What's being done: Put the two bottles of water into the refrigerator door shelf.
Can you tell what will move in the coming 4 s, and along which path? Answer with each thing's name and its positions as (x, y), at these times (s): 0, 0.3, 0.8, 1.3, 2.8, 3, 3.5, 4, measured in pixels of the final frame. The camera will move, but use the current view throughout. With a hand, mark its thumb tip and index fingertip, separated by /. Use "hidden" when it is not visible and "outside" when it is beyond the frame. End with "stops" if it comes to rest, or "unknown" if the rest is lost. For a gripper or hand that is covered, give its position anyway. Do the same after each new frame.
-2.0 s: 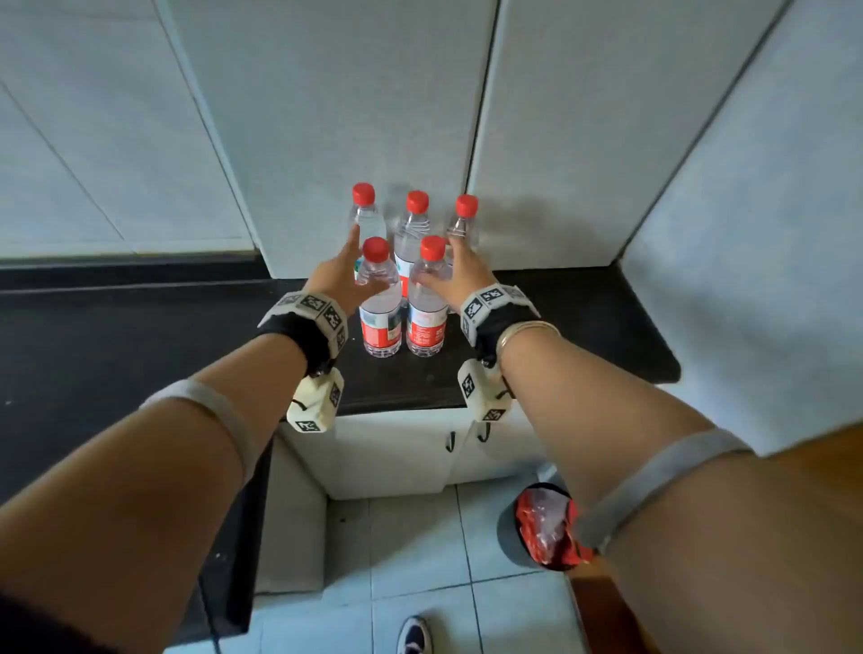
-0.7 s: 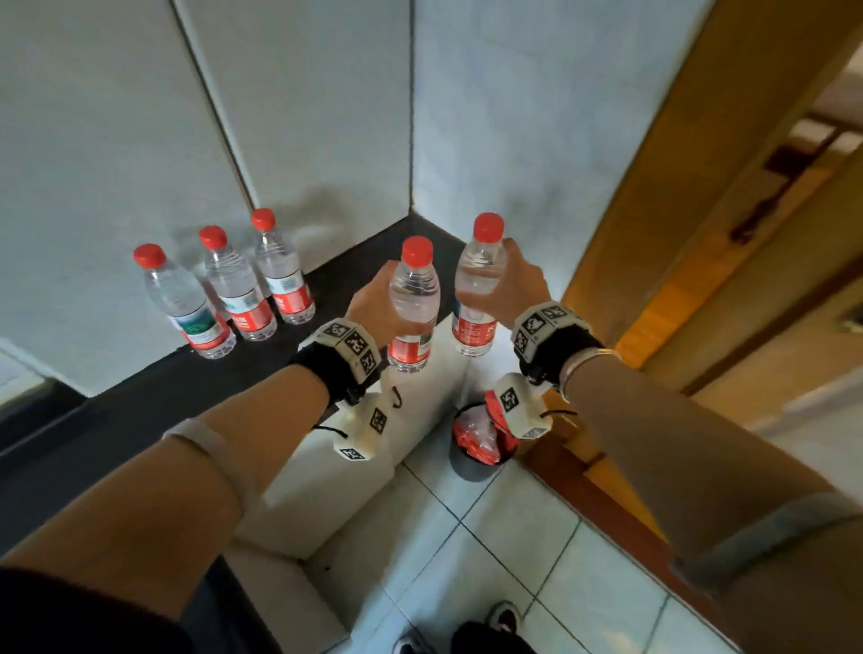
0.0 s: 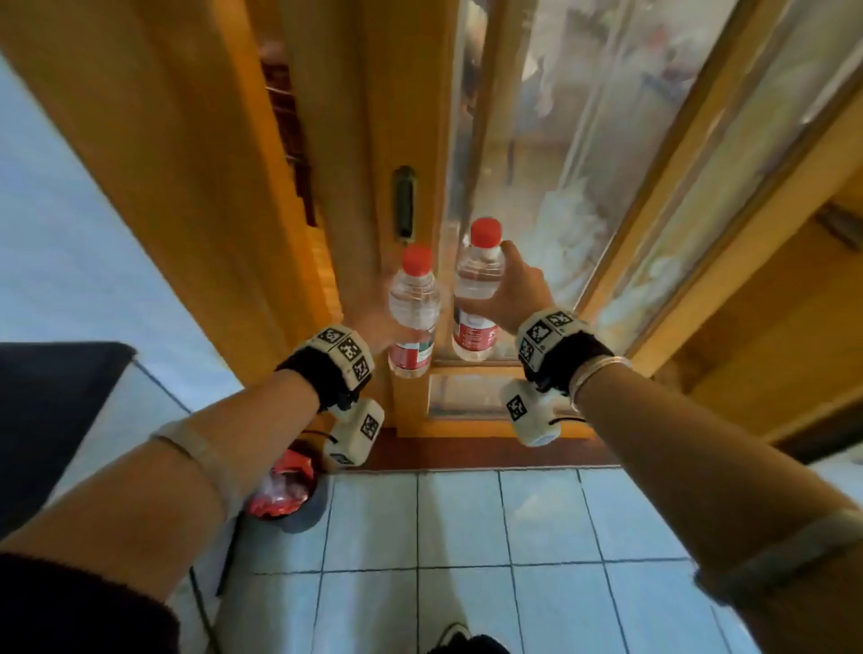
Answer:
red-capped water bottle: (413, 313) (566, 300) (775, 298) outside outside outside outside outside
red-capped water bottle: (477, 291) (641, 292) (860, 318) outside outside outside outside outside
left hand: (434, 329)/(419, 300) (584, 326)/(571, 274) (792, 323)/(798, 276) outside outside outside outside outside
right hand: (453, 301)/(488, 252) (611, 300)/(658, 256) (828, 306)/outside outside outside outside outside outside

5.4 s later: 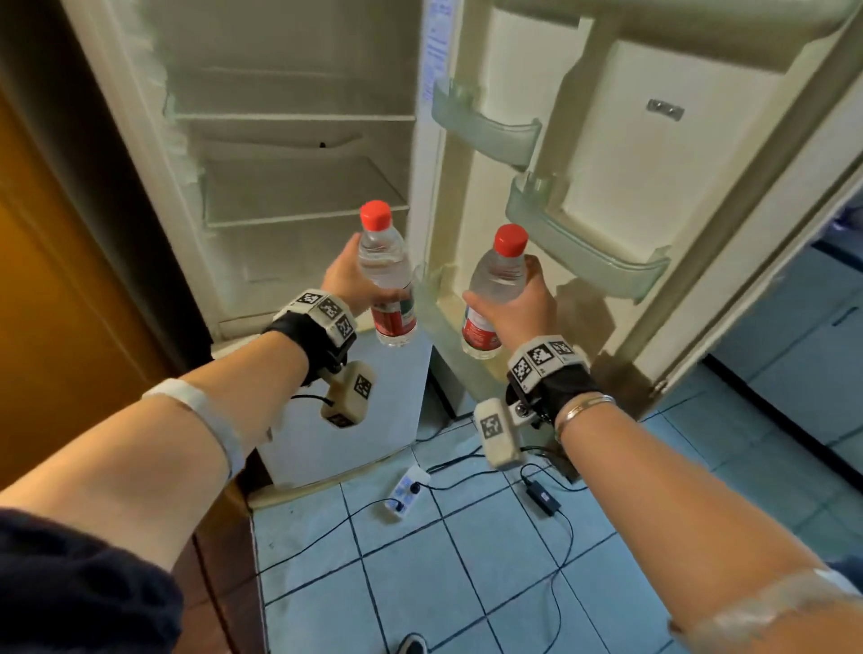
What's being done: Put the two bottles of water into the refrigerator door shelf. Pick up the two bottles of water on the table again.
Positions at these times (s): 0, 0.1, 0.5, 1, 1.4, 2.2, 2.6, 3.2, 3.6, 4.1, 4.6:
red-capped water bottle: (387, 275) (404, 261) (448, 239) (458, 253) (454, 260) (455, 265) (455, 265) (455, 265) hidden hidden hidden
red-capped water bottle: (495, 293) (499, 283) (508, 268) (508, 279) (512, 285) (512, 275) (508, 285) (508, 285) hidden hidden hidden
left hand: (410, 293)/(389, 251) (426, 277)/(404, 236) (469, 255)/(448, 223) (474, 267)/(455, 252) (473, 261)/(445, 251) (438, 262)/(414, 250) (357, 265)/(336, 252) (128, 319)/(90, 305) outside unknown
right hand: (468, 292)/(501, 267) (474, 284)/(506, 256) (486, 267)/(520, 255) (481, 270)/(518, 266) (489, 277)/(523, 275) (494, 267)/(532, 242) (398, 260)/(418, 232) (161, 305)/(166, 266) (12, 455)/outside outside unknown

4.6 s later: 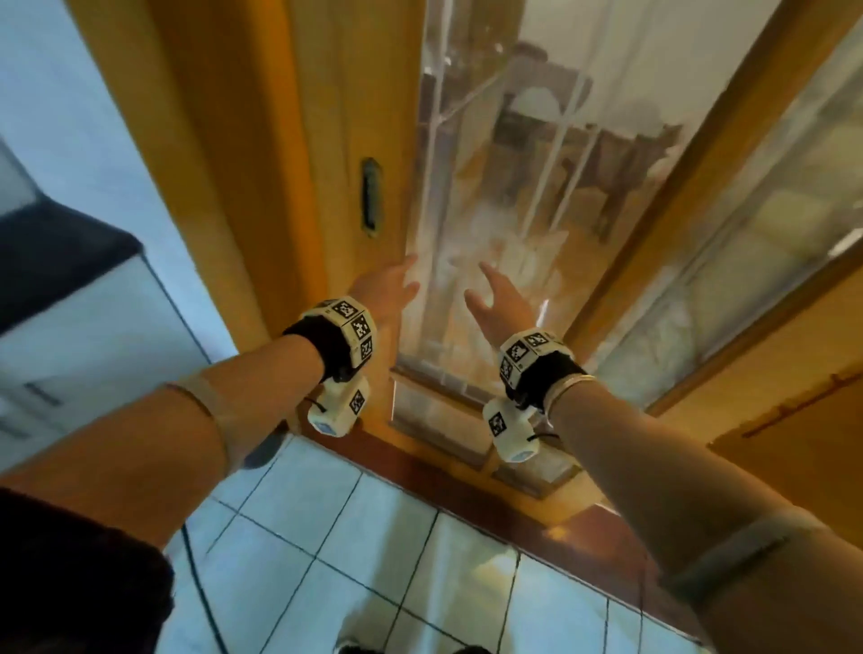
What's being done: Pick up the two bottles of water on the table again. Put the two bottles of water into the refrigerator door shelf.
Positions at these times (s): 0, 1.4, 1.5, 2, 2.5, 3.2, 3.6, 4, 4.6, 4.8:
red-capped water bottle: hidden outside outside outside outside outside outside (96, 250) (386, 336) (497, 374)
red-capped water bottle: hidden outside outside outside outside outside outside (158, 253) (440, 367) (557, 423)
left hand: (411, 282)/(408, 261) outside outside outside outside outside outside (105, 258)/(107, 213) (394, 364)/(416, 308) (503, 405)/(530, 344)
right hand: (466, 291)/(482, 262) outside outside outside outside outside outside/(1, 190) (116, 253)/(181, 215) (409, 362)/(474, 344) (524, 408)/(603, 398)

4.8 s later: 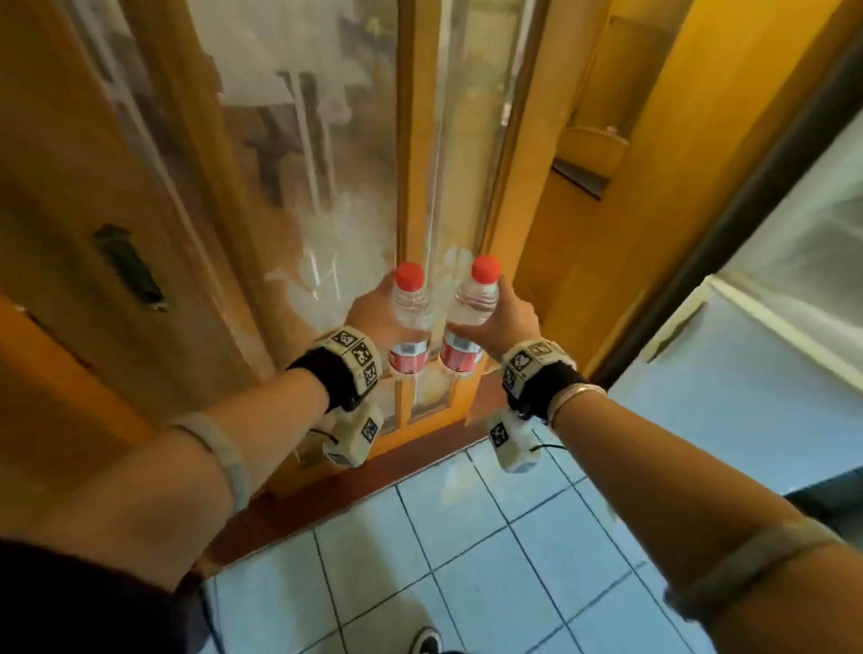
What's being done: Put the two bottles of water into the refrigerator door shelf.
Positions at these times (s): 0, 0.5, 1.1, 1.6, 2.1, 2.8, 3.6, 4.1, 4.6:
red-capped water bottle: (410, 320) (594, 276) (819, 301) outside outside outside outside outside hidden
red-capped water bottle: (471, 317) (649, 302) outside outside outside outside outside outside hidden
left hand: (433, 334)/(410, 283) (618, 287)/(613, 249) (835, 309)/(849, 280) outside outside outside outside (766, 267)/(763, 245) (566, 216)/(545, 199)
right hand: (446, 325)/(479, 280) (626, 295)/(664, 275) (853, 332)/outside outside outside outside outside (787, 281)/(826, 266) (573, 209)/(574, 193)

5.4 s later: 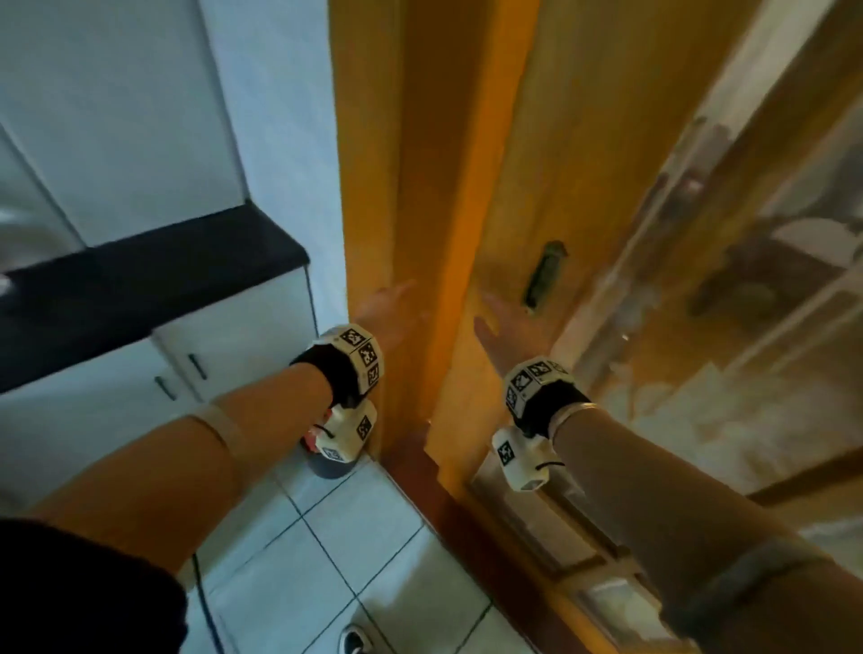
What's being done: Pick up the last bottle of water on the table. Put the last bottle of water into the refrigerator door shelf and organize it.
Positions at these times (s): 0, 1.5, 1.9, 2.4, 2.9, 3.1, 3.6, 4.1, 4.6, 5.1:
red-capped water bottle: hidden outside outside outside (137, 210) (227, 226) (451, 340) (708, 588) outside hidden
left hand: (423, 311)/(410, 282) outside outside outside (121, 214)/(124, 192) (210, 226)/(219, 204) (428, 313)/(448, 285) (687, 509)/(735, 483) outside unknown
right hand: (474, 314)/(480, 288) outside outside outside (120, 206)/(157, 184) (205, 220)/(251, 200) (433, 324)/(488, 315) (689, 536)/(808, 591) outside unknown

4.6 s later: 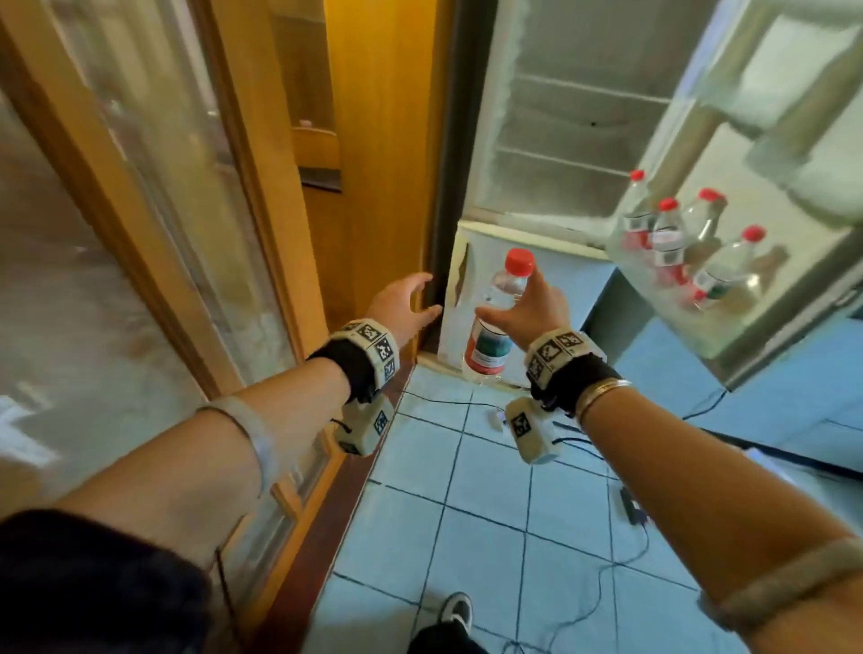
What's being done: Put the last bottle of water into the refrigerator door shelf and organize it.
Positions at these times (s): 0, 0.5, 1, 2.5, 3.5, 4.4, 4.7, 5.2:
red-capped water bottle: (699, 220) (699, 220) (699, 220) (699, 220) (699, 220) (680, 235) (682, 238) (698, 235)
red-capped water bottle: (667, 243) (667, 243) (667, 243) (667, 243) (692, 249) (713, 241) (720, 245) (724, 244)
red-capped water bottle: (725, 268) (725, 268) (725, 268) (746, 255) hidden (766, 221) stops
red-capped water bottle: (499, 316) (654, 258) (730, 244) (775, 285) (800, 278) stops
left hand: (442, 306)/(430, 274) (595, 236)/(589, 213) (663, 217)/(667, 201) (754, 264)/(774, 248) (679, 228)/(694, 224) (706, 194)/(719, 185) (689, 195)/(700, 187) (715, 205)/(732, 199)
right hand: (478, 307)/(510, 273) (636, 239)/(664, 233) (713, 221)/(754, 218) (755, 267)/(842, 270) (754, 211)/(750, 204) (724, 216)/(740, 223) (732, 220)/(752, 226) (739, 220)/(759, 226)

